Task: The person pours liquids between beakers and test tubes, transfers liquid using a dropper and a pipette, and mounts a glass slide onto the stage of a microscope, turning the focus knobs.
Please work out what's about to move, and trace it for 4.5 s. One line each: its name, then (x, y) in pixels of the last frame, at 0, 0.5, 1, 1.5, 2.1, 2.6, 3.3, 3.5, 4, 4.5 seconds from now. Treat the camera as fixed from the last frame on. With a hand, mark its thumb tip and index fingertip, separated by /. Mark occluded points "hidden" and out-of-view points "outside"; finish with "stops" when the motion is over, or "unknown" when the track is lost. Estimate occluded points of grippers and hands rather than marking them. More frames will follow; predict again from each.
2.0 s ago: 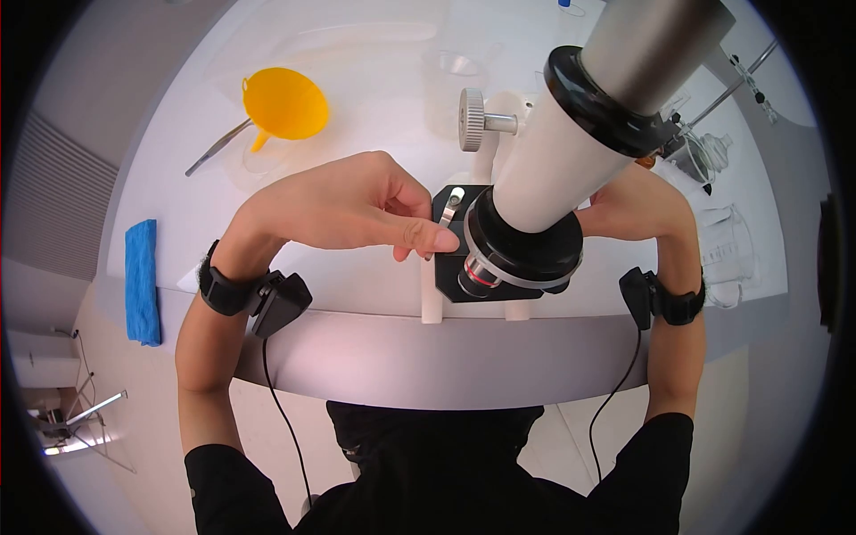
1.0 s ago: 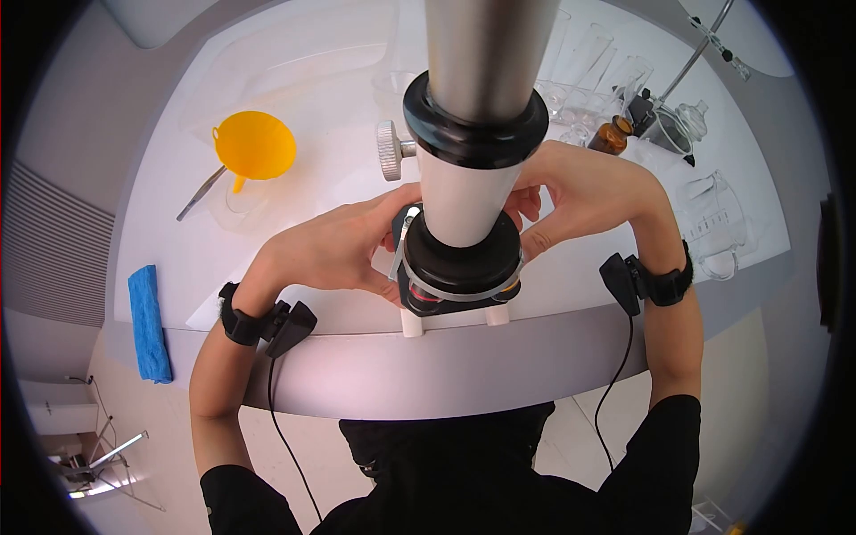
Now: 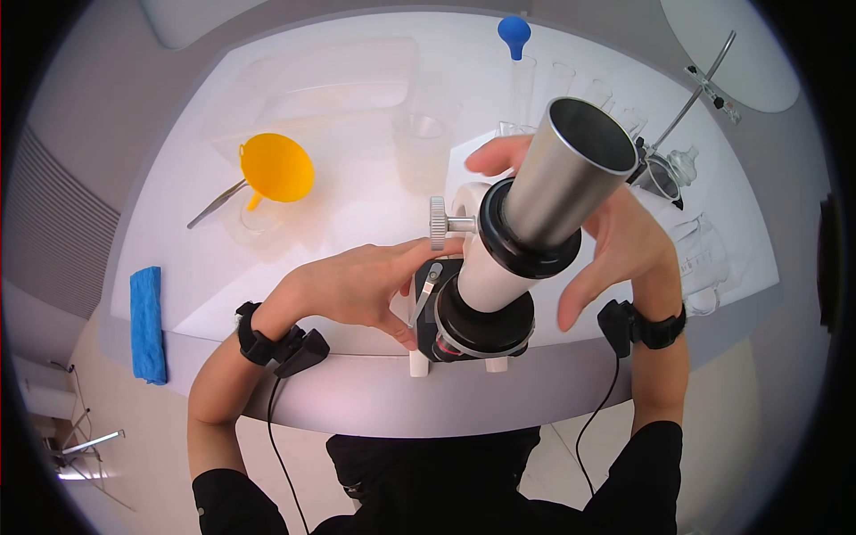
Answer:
white and black microscope: (495, 274) (510, 266) (512, 269) (517, 266) (527, 268) (533, 264) (494, 277) (487, 288) (497, 281) (504, 284)
left hand: (408, 345)/(468, 249) (408, 346)/(464, 250) (406, 348)/(464, 254) (411, 347)/(469, 251) (412, 346)/(470, 250) (408, 350)/(469, 253) (417, 347)/(472, 249) (414, 345)/(463, 249) (465, 238)/(464, 203) (461, 268)/(460, 205)
right hand: (555, 332)/(504, 160) (556, 333)/(530, 168) (563, 341)/(575, 289) (549, 337)/(530, 293) (534, 364)/(574, 310) (567, 291)/(600, 285) (522, 252)/(531, 211) (523, 258)/(537, 220) (528, 256)/(534, 211) (520, 264)/(543, 196)

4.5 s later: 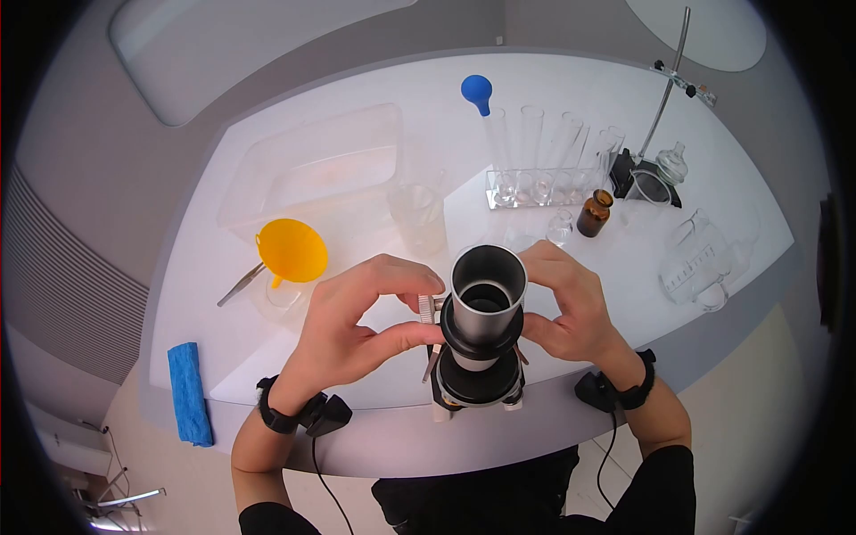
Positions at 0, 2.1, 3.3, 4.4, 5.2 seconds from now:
left hand: (442, 339)/(431, 291) (444, 336)/(440, 295) (426, 402)/(440, 299) (424, 398)/(444, 310) (417, 385)/(430, 316)
right hand: (496, 326)/(501, 269) (501, 322)/(507, 282) (517, 369)/(524, 332) (526, 373)/(527, 336) (539, 354)/(537, 332)

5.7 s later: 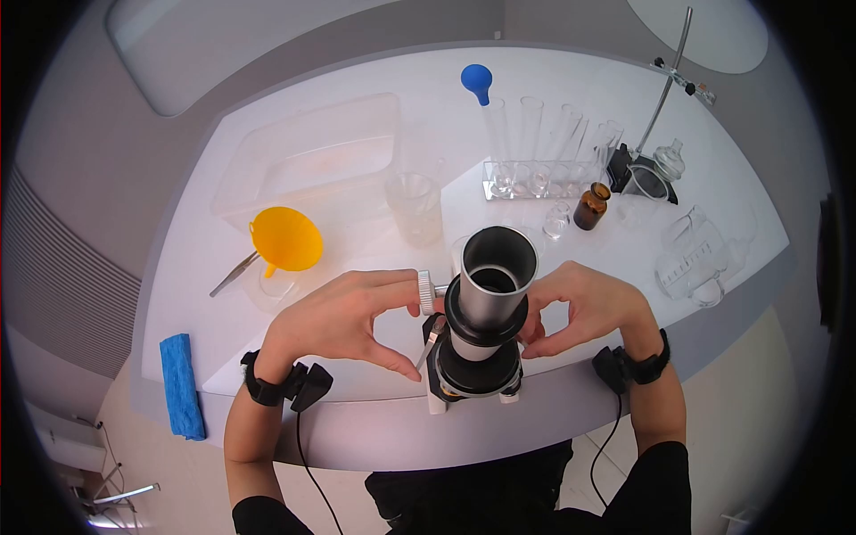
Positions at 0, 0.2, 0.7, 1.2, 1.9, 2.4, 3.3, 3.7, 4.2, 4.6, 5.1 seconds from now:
left hand: (420, 378)/(448, 306) (416, 378)/(441, 308) (420, 376)/(444, 304) (417, 378)/(444, 314) (435, 378)/(453, 313) (436, 376)/(450, 321) (437, 371)/(446, 326) (441, 373)/(446, 328) (430, 383)/(446, 326) (421, 393)/(446, 315) (423, 385)/(443, 316)
right hand: (532, 355)/(539, 335) (534, 354)/(541, 333) (513, 361)/(525, 334) (510, 356)/(522, 333) (509, 359)/(523, 335) (508, 362)/(517, 339) (507, 361)/(508, 339) (507, 361)/(506, 340) (508, 360)/(507, 339) (508, 362)/(509, 342) (513, 351)/(513, 332)

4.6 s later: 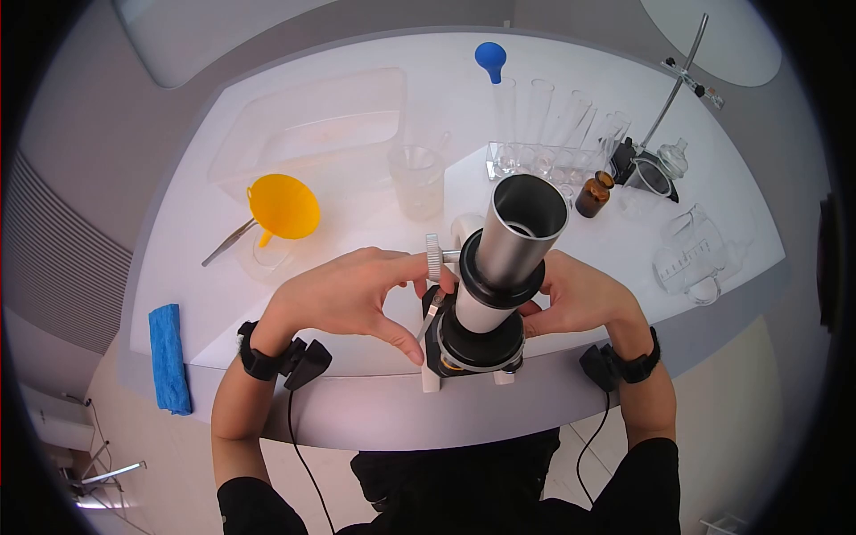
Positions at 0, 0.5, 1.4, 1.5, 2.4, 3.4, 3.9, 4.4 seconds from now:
left hand: (421, 367)/(450, 287) (424, 359)/(446, 288) (439, 333)/(448, 281) stops
right hand: (510, 339)/(511, 319) (516, 328)/(516, 309) (523, 353)/(521, 307) (523, 355)/(522, 307) (534, 352)/(551, 295) (543, 269)/(515, 224) (521, 285)/(511, 224) (524, 289)/(512, 225)

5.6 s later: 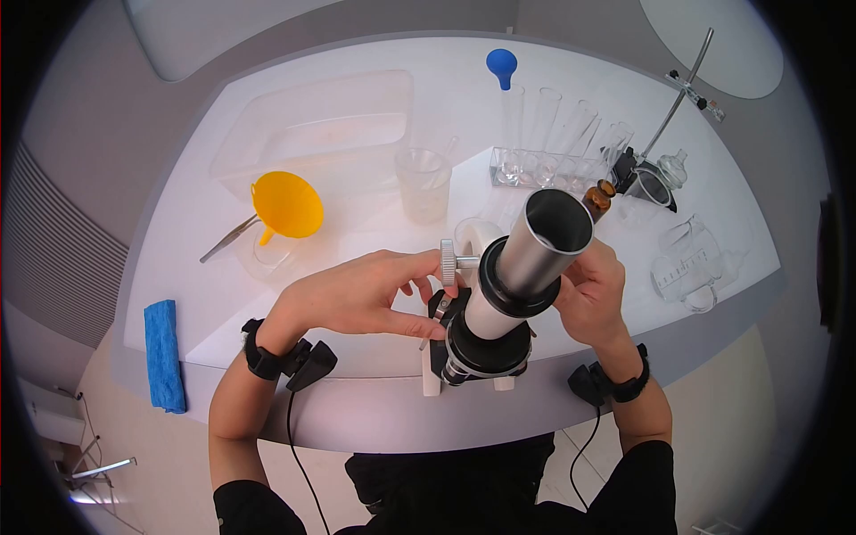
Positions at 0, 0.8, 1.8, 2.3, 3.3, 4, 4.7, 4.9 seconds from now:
left hand: (447, 339)/(449, 289) (444, 341)/(448, 289) (443, 342)/(456, 286) (443, 342)/(449, 288) (446, 342)/(454, 287) (444, 342)/(441, 292) (427, 361)/(439, 295) (422, 366)/(452, 293)
right hand: (534, 290)/(524, 231) (519, 373)/(531, 305) (520, 368)/(526, 308) (522, 366)/(512, 298) (524, 288)/(518, 257) (525, 290)/(515, 255) (529, 342)/(542, 307) (524, 339)/(536, 313)

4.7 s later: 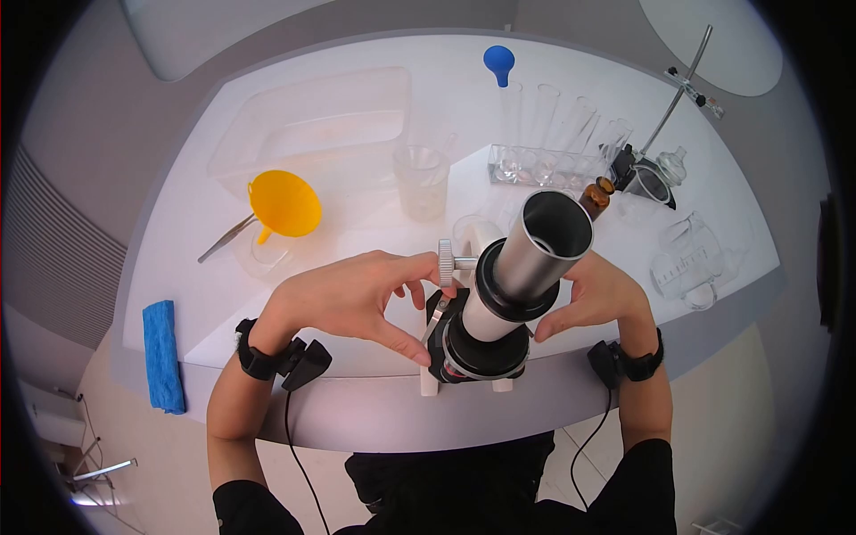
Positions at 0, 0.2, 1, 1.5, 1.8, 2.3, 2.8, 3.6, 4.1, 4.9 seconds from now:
white and black microscope: (496, 313) (495, 313) (495, 313) (493, 313) (496, 313) (499, 310) (456, 304) (436, 302) (440, 304) (412, 311)
clear glass slide: hidden hidden hidden hidden hidden (554, 351) (566, 230) (494, 231) (482, 231) (482, 231)
left hand: (428, 359)/(440, 292) (423, 364)/(452, 290) (405, 329)/(454, 297) (406, 328)/(451, 295) (406, 328)/(454, 297) (405, 332)/(445, 300) (417, 337)/(445, 298) (406, 335)/(430, 301) (406, 343)/(435, 303) unknown
right hand: (531, 339)/(544, 304) (526, 336)/(537, 310) (536, 337)/(523, 312) (531, 350)/(517, 327) (535, 359)/(518, 333) (575, 357)/(560, 338) (571, 249)/(568, 227) (500, 247)/(504, 227) (612, 184)/(614, 184) (597, 192)/(611, 168)

